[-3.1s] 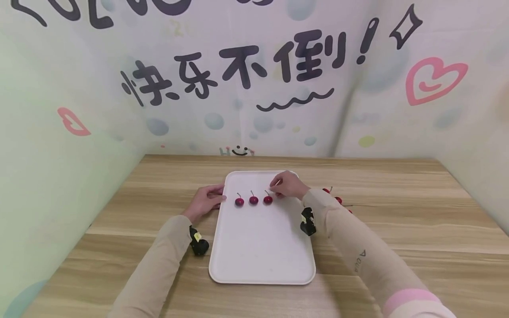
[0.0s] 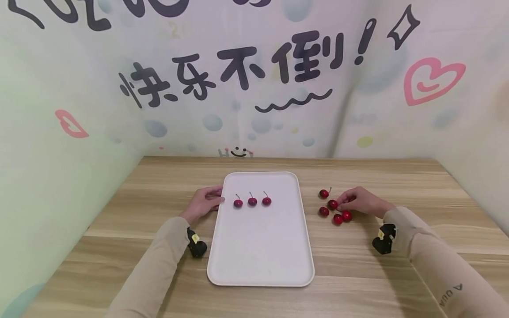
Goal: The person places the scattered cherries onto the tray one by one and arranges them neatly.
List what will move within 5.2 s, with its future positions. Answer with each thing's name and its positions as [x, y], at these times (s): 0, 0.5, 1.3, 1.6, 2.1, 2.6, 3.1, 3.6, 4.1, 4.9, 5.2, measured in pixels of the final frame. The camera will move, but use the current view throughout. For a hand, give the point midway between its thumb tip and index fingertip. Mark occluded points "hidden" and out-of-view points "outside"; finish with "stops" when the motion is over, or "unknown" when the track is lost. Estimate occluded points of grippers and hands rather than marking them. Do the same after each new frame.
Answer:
red cherry with stem: [332, 204] [333, 202] [336, 200] [334, 199] [334, 195] [338, 199] [335, 200] [321, 197] [302, 196] [282, 201] [280, 202]
right hand: [336, 207] [338, 206] [341, 199] [337, 196] [335, 192] [336, 192] [331, 191] [318, 187] [298, 186] [279, 193] [276, 194]

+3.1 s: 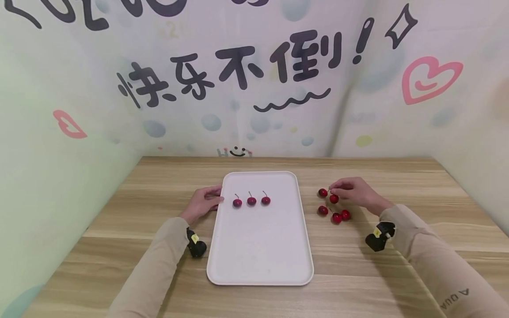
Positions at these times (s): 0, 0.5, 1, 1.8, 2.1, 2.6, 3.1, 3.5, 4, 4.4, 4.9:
red cherry with stem: [334, 199] [320, 196] [301, 195] [281, 201] stops
right hand: [330, 190] [317, 186] [297, 186] [278, 192] stops

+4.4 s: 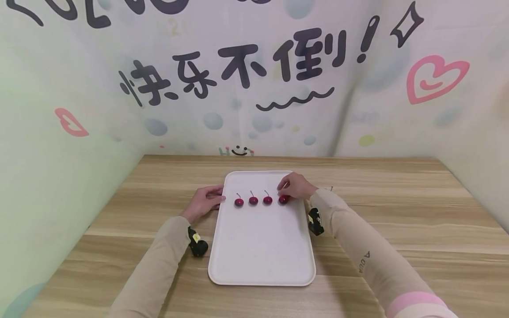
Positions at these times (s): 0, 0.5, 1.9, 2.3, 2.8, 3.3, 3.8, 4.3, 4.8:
right hand: [277, 193] [277, 191] [325, 198] [330, 205] [330, 209] [329, 210] [330, 210] [332, 206] [334, 205]

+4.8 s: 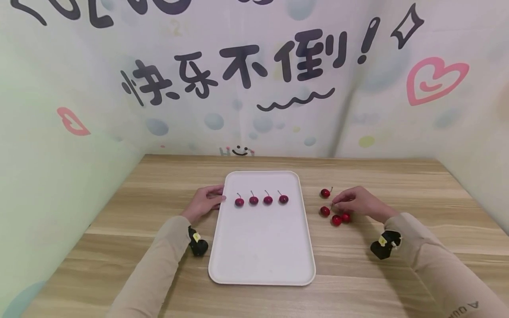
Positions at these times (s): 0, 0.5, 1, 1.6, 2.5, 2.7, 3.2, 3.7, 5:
red cherry with stem: [345, 217] [349, 214] [350, 213] [349, 209] [304, 206] [289, 210] [257, 220] [245, 225] [238, 228]
right hand: [334, 205] [335, 204] [336, 203] [335, 199] [294, 196] [278, 200] [248, 211] [240, 216] [238, 220]

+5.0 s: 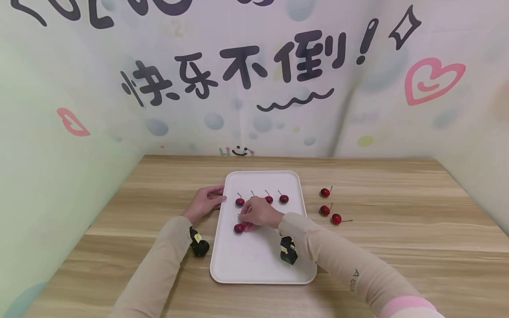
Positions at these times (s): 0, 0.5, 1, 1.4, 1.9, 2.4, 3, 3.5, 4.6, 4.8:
right hand: [239, 220] [238, 220] [238, 219] [242, 219] [261, 213] [304, 199] [332, 199] [337, 208] [336, 222] [336, 222]

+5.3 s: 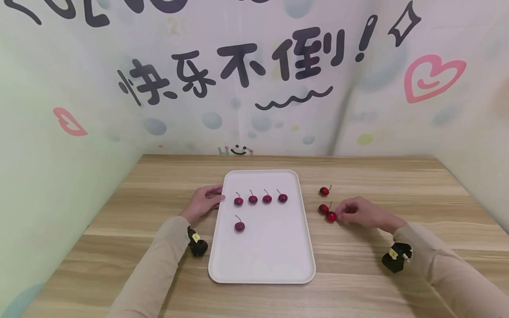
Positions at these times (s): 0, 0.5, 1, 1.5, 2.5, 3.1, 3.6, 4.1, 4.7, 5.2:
red cherry with stem: [331, 216] [331, 217] [328, 213] [324, 215] [279, 226] [260, 227] [255, 225] stops
right hand: [337, 218] [333, 212] [331, 206] [324, 206] [271, 216] [254, 216] stops

